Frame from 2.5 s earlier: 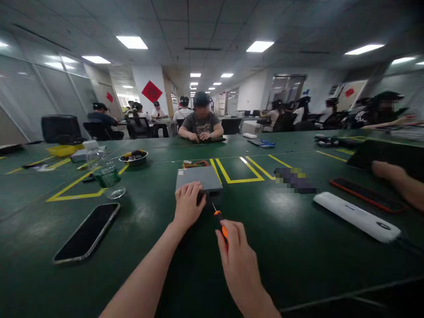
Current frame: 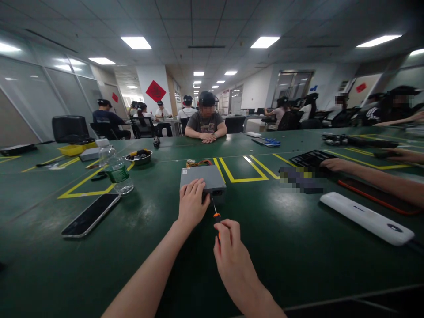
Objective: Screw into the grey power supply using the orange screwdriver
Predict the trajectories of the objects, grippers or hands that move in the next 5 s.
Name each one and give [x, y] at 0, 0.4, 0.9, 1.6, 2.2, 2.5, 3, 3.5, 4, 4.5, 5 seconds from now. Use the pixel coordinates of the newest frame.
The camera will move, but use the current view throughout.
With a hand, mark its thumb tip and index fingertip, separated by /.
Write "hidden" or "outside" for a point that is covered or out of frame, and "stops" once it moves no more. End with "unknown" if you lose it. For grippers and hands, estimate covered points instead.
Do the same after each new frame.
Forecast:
orange and black screwdriver: [218, 222] [225, 215] [220, 219] [224, 222] [237, 224] [238, 222] [238, 221] [232, 224] stops
right hand: [223, 236]/[215, 225] [228, 224]/[225, 214] [221, 235]/[218, 223] [222, 234]/[226, 222] [240, 237]/[238, 227] [241, 233]/[239, 225] [241, 234]/[239, 225] [234, 240]/[230, 230] [235, 237]/[231, 224] stops

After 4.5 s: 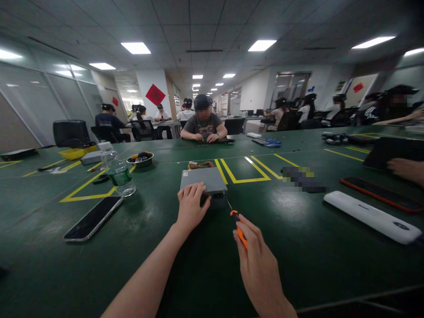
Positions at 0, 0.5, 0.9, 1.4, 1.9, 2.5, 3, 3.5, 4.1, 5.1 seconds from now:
right hand: [240, 237]/[236, 223] [242, 236]/[235, 223] [246, 234]/[239, 222] [244, 233]/[240, 219] [251, 237]/[245, 223] [249, 235]/[247, 221] [245, 237]/[241, 223] [245, 237]/[241, 223] [241, 240]/[234, 223] [244, 234]/[240, 221]

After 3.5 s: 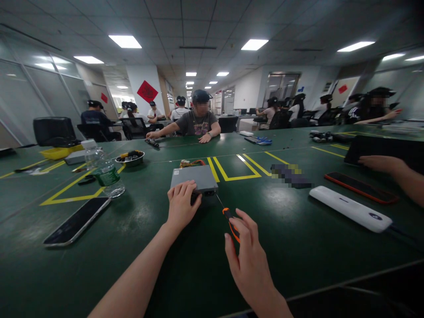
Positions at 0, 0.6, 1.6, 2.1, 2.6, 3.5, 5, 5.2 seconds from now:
orange and black screwdriver: [229, 219] [226, 219] [229, 218] [232, 218] [219, 219] [219, 218] [212, 218] [212, 219]
right hand: [232, 233]/[229, 220] [229, 236]/[222, 220] [231, 231]/[228, 218] [236, 229]/[235, 218] [221, 232]/[220, 221] [223, 231]/[221, 219] [216, 234]/[212, 221] [217, 233]/[210, 219]

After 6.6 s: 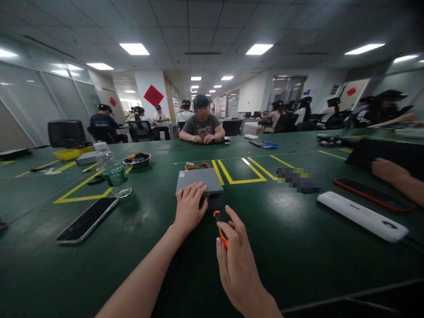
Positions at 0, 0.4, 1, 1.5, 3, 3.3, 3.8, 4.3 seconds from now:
orange and black screwdriver: [219, 222] [220, 221] [218, 220] [216, 216] [222, 223] [236, 217] stops
right hand: [222, 239]/[217, 223] [223, 237]/[217, 225] [222, 236]/[217, 221] [219, 229]/[213, 218] [222, 240]/[220, 239] [235, 231]/[235, 232] [234, 230]/[233, 230] [234, 237]/[235, 226]

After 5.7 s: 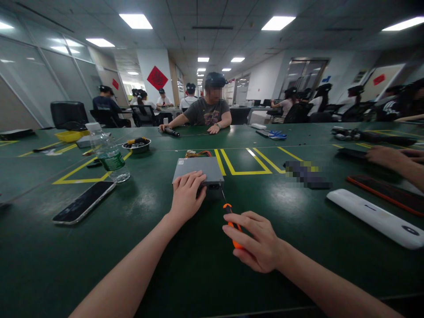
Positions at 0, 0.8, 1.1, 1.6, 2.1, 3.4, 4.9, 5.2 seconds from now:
orange and black screwdriver: [229, 216] [229, 217] [227, 217] [226, 218] [224, 220] [213, 220] stops
right hand: [235, 252]/[224, 232] [227, 247]/[229, 234] [230, 253]/[222, 233] [227, 255]/[219, 232] [228, 259]/[225, 232] [214, 261]/[211, 241] [216, 256]/[213, 244] [218, 260]/[207, 242]

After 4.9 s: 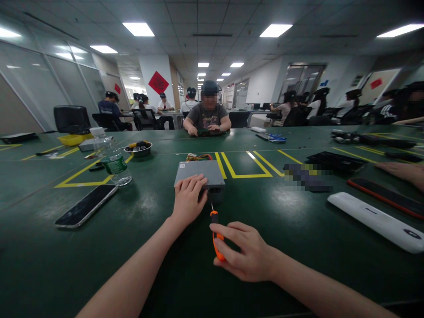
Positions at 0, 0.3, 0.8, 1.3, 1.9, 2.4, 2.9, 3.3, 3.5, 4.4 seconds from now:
orange and black screwdriver: [215, 223] [215, 223] [214, 223] [213, 224] [213, 222] [212, 223] [210, 224] [223, 215] [219, 218] [213, 222]
right hand: [218, 260]/[215, 247] [220, 263]/[209, 245] [218, 265]/[210, 245] [218, 265]/[210, 245] [214, 264]/[206, 245] [214, 266]/[206, 244] [211, 267]/[206, 245] [227, 234]/[218, 227] [226, 237]/[215, 225] [214, 237]/[213, 224]

